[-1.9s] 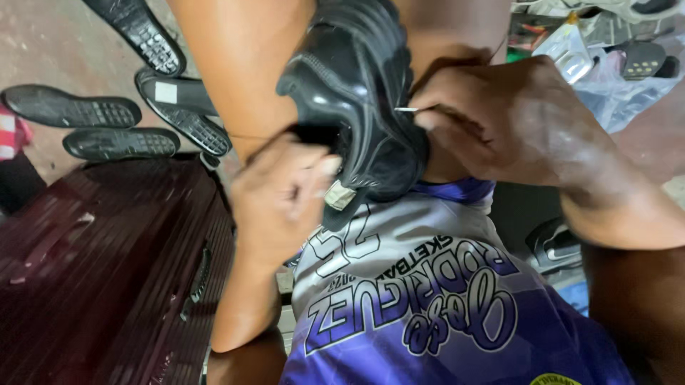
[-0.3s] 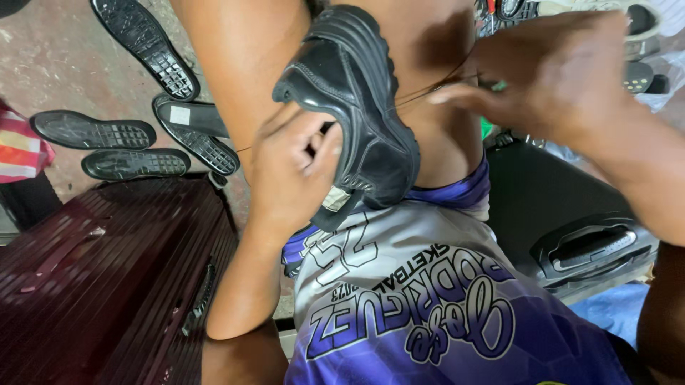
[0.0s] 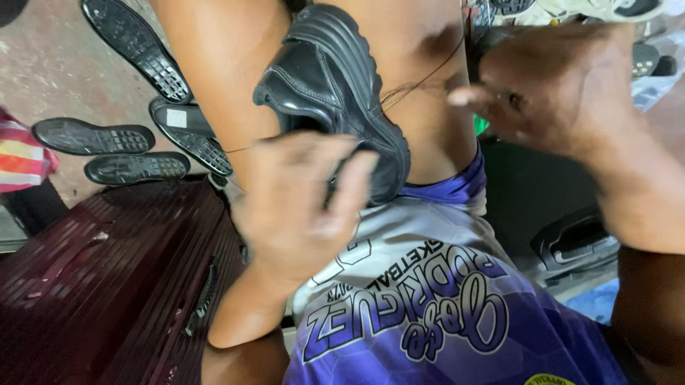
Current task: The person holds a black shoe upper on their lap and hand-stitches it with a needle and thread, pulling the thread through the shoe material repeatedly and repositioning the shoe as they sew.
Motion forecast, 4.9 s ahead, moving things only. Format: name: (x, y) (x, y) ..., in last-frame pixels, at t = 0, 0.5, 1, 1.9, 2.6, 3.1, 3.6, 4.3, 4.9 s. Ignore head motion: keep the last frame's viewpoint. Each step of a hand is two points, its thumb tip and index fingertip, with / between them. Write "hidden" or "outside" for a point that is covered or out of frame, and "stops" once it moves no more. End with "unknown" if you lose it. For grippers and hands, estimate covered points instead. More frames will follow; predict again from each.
black leather shoe: (337, 105) (338, 96) (354, 100) (328, 113) (338, 116) (334, 114) (343, 114) (331, 112) (320, 113)
stitching awl with yellowish handle: (512, 101) (493, 89) (437, 120) hidden (439, 126) (406, 119) (395, 115) (380, 108) (371, 91)
black thread: (412, 88) (428, 87) (371, 112) (397, 110) (393, 103) (255, 143) (416, 124) (441, 50) (440, 44)
left hand: (362, 149)/(344, 134) (410, 109)/(399, 103) (366, 113)/(364, 62) (410, 147)/(346, 13) (310, 139)/(300, 141) (184, 143)/(168, 176) (325, 131)/(309, 144) (324, 134)/(313, 131) (306, 149)/(290, 157)
right hand: (465, 101)/(520, 89) (448, 104)/(506, 89) (419, 132)/(433, 117) (612, 1)/outside (395, 158)/(398, 75) (348, 157)/(372, 73) (398, 177)/(401, 60) (352, 105)/(367, 114) (327, 69)/(351, 87)

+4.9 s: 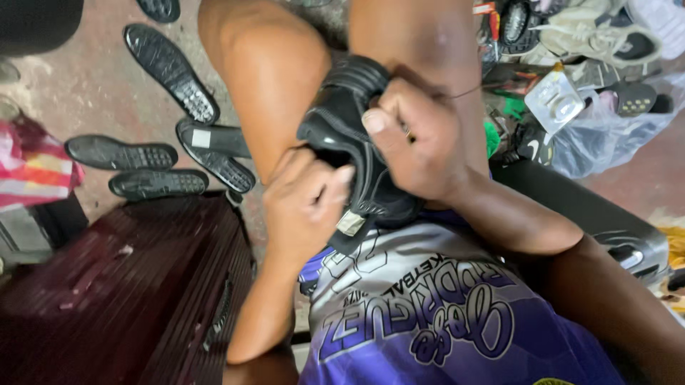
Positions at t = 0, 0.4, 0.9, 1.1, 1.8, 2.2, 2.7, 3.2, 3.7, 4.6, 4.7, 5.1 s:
black leather shoe: (355, 144) (375, 150) (375, 147) (372, 146) (366, 145) (364, 150) (370, 147) (375, 145) (376, 139) (421, 144) (421, 143) (408, 145)
stitching awl with yellowish handle: (405, 129) (424, 145) (446, 162) (443, 157) (434, 144) (430, 139) (425, 143) (474, 141) (518, 139) (537, 155) (541, 161) hidden
black thread: (462, 94) (441, 121) (444, 111) (443, 111) (469, 96) (468, 95) (467, 94) (418, 130) (443, 125) (444, 162) (450, 157) (416, 154)
left hand: (341, 174)/(326, 181) (285, 174)/(285, 158) (367, 155)/(365, 146) (370, 155)/(356, 166) (344, 181)/(339, 175) (322, 161)/(330, 159) (354, 153)/(347, 159) (361, 155)/(357, 155) (432, 176)/(422, 157) (391, 180)/(376, 113) (396, 175)/(389, 109) (420, 180)/(368, 88)
right hand: (369, 111)/(386, 125) (492, 117)/(483, 113) (429, 158)/(411, 139) (429, 165)/(411, 140) (411, 146)/(417, 136) (418, 143)/(419, 137) (419, 152)/(420, 145) (421, 135)/(473, 128) (475, 144)/(531, 135) (508, 174)/(507, 165) (515, 179)/(514, 172) (455, 108)/(453, 97)

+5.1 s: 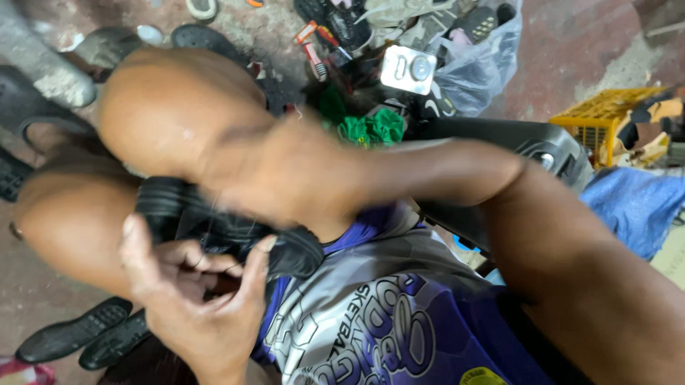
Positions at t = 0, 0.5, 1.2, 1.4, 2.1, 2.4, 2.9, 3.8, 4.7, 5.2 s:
black leather shoe: (219, 237) (185, 251) (204, 237) (202, 242) (212, 237) (203, 242) (184, 248) (199, 249) (210, 232) (219, 230)
stitching awl with yellowish handle: hidden hidden (273, 197) (268, 196) (285, 188) (290, 185) (232, 211) hidden hidden hidden
black thread: (230, 241) (220, 182) (240, 161) (163, 287) (232, 211) (249, 160) (210, 166) (217, 195) (228, 159) (107, 319)
left hand: (268, 247)/(131, 228) (254, 239)/(110, 211) (195, 271)/(187, 313) (124, 312)/(137, 360) (191, 255)/(190, 283) (177, 288)/(175, 302) (171, 257)/(166, 266) (111, 334)/(115, 318) (204, 242)/(192, 270) (54, 344)/(41, 344)
right hand: (234, 187)/(229, 178) (302, 135)/(275, 105) (253, 257)/(220, 196) (227, 259)/(196, 198) (247, 255)/(191, 189) (262, 221)/(263, 200) (168, 235)/(195, 230) (265, 189)/(235, 184) (231, 249)/(207, 231) outside

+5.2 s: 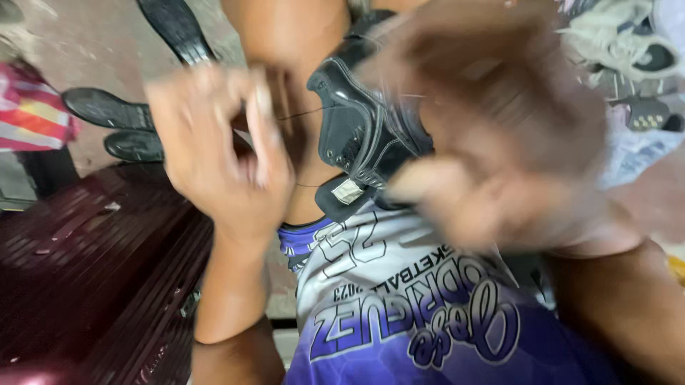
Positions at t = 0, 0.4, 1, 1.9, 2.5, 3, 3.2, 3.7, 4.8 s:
black leather shoe: (369, 115) (369, 115) (373, 116) (369, 116) (374, 113) (379, 107) (381, 106) (420, 121) (403, 128)
stitching awl with yellowish handle: hidden (451, 89) (431, 92) hidden hidden (513, 117) (505, 123) (481, 140) (421, 137)
black thread: (302, 113) (302, 113) (260, 135) (372, 109) (444, 92) (474, 98) (475, 93) (478, 127) hidden
right hand: (345, 224)/(327, 143) outside/(204, 384) (408, 115)/(428, 106) (429, 119)/(434, 108) (444, 106)/(501, 83) (478, 117)/(511, 101) (464, 127)/(503, 105) (498, 156)/(497, 145) (459, 149)/(464, 108)

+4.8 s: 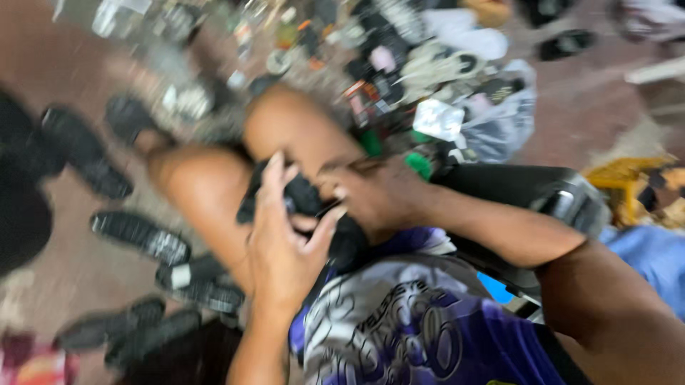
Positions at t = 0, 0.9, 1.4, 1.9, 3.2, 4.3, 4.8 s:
black leather shoe: (302, 209) (292, 219) (290, 220) (289, 213) (296, 207) (278, 205) (278, 210)
stitching awl with yellowish handle: (334, 203) (320, 188) (330, 183) (340, 178) hidden hidden (311, 175)
black thread: hidden (236, 253) (334, 196) (222, 268) (328, 153) (212, 246) (211, 249)
left hand: (336, 213)/(272, 155) (186, 283)/(189, 324) (282, 229)/(272, 238) (274, 241)/(267, 249) (264, 235)/(257, 225) (283, 210)/(276, 211) (274, 232)/(258, 245)
right hand: (344, 199)/(329, 179) (292, 232)/(279, 173) (339, 225)/(303, 154) (323, 194)/(329, 178) (349, 169)/(336, 167) (319, 182)/(298, 178) (301, 185)/(302, 174)

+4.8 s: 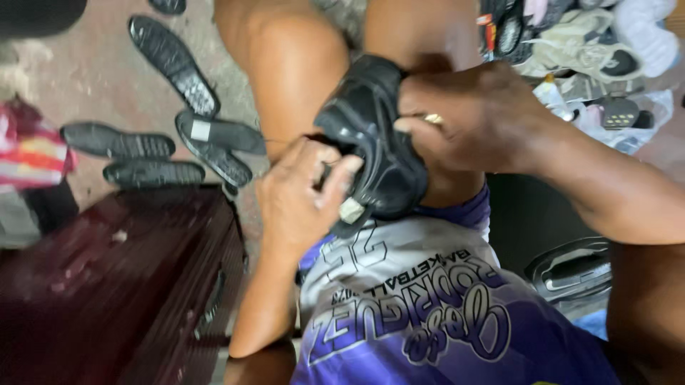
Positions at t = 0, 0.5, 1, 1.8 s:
black leather shoe: (372, 139) (372, 149) (380, 145) (393, 147)
stitching awl with yellowish handle: (430, 119) (427, 123) (432, 124) (539, 88)
black thread: (276, 141) (280, 161) (284, 180) (457, 102)
left hand: (353, 161)/(326, 164) (325, 155)/(333, 146) (357, 144)/(355, 143) (364, 151)/(361, 143)
right hand: (411, 123)/(421, 112) (417, 129)/(419, 120) (420, 135)/(424, 121) (496, 101)/(542, 89)

